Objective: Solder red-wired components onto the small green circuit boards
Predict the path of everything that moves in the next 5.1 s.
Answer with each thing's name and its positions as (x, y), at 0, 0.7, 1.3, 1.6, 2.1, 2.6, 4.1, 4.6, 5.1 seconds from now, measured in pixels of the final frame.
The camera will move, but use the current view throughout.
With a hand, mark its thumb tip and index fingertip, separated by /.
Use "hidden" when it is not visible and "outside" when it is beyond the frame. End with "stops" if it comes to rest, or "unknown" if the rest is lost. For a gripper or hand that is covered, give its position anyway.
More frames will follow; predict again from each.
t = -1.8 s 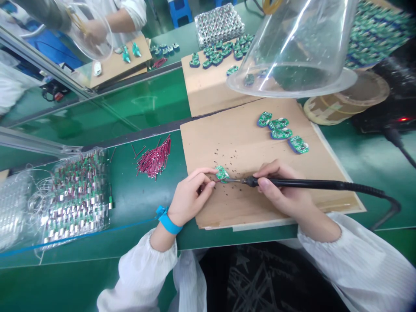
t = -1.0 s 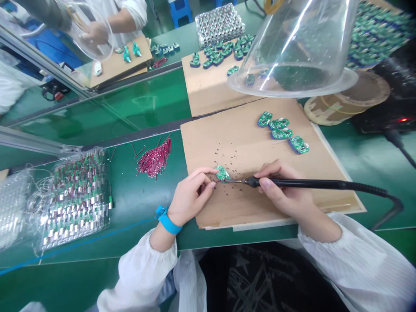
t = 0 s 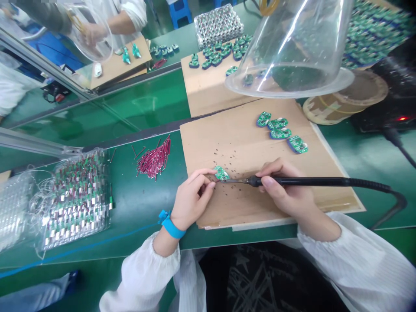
black soldering iron: (282, 181) (283, 180) (276, 183) (280, 182) (287, 176) (294, 171) hidden (237, 177) (258, 175)
small green circuit board: (222, 173) (221, 174) (221, 174) (221, 176) (221, 175) (221, 176) hidden (223, 177) (232, 176)
small metal component with wires: hidden hidden hidden hidden hidden hidden (108, 189) (137, 186) (173, 181)
left hand: (211, 184)/(210, 192) (211, 186)/(210, 193) (211, 187)/(211, 193) (211, 187)/(209, 194) (211, 187)/(209, 193) (211, 186)/(209, 193) (110, 185)/(111, 181) (122, 203)/(127, 204) (228, 173)/(225, 175)
right hand: (260, 177)/(261, 179) (262, 176)/(262, 178) (254, 181)/(254, 179) (258, 180)/(258, 178) (274, 172)/(272, 171) (282, 165)/(280, 164) unknown

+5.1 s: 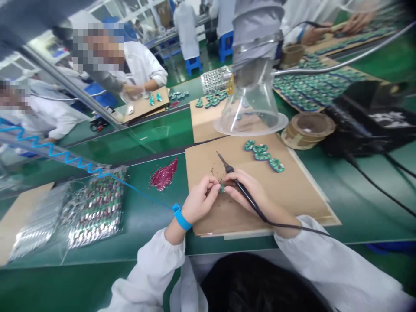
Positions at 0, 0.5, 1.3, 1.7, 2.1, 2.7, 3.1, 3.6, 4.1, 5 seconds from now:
black soldering iron: (241, 188) (243, 189) (269, 184) (267, 186) (269, 185) (272, 184) (267, 186) (267, 186) (271, 184) (269, 189)
small metal component with wires: (177, 192) (211, 188) stops
right hand: (226, 188)/(225, 183) (227, 188)/(228, 190) (254, 183)/(255, 184) (252, 184)/(253, 185) (254, 183)/(256, 185) (258, 181)/(259, 185) (252, 184)/(253, 186) (252, 185)/(253, 186) (257, 181)/(258, 186) (251, 187)/(252, 187)

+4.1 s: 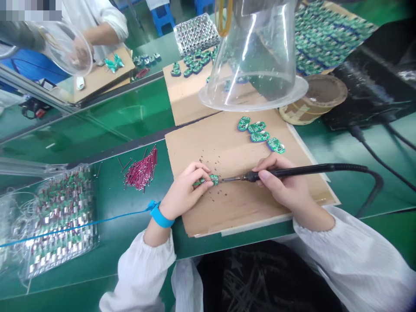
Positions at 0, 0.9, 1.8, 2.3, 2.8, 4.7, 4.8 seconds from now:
black soldering iron: (276, 173) (271, 178) (302, 160) outside outside hidden hidden
small green circuit board: (213, 179) (213, 179) (214, 182) (176, 166) (103, 110) hidden hidden
small metal component with wires: (200, 183) (201, 183) (200, 183) (162, 166) (104, 118) hidden hidden
batch of wired metal components: (64, 219) (64, 219) (64, 219) hidden hidden hidden (80, 211)
left hand: (211, 183)/(209, 185) (210, 183)/(209, 185) (210, 183)/(208, 186) (162, 173)/(171, 166) (141, 146)/(134, 135) unknown
right hand: (258, 171)/(259, 175) (249, 178)/(250, 177) (285, 150)/(278, 156) outside outside (100, 190)/(95, 180) (100, 182)/(97, 173)

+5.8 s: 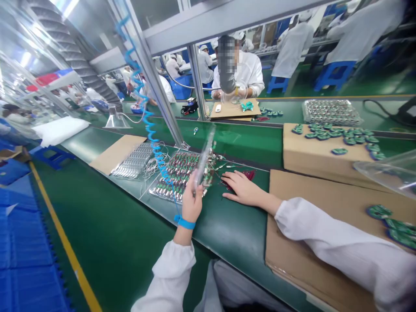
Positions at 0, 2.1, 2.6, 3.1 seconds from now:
clear plastic tray: (205, 156) (126, 154) (126, 157) (136, 157)
batch of wired metal components: (213, 168) (212, 182) stops
left hand: (200, 186)/(194, 174) (123, 163)/(119, 163) (119, 163)/(114, 163) unknown
right hand: (225, 194)/(222, 179) (204, 140)/(205, 136) (225, 160)/(225, 158) (210, 174)/(209, 166)

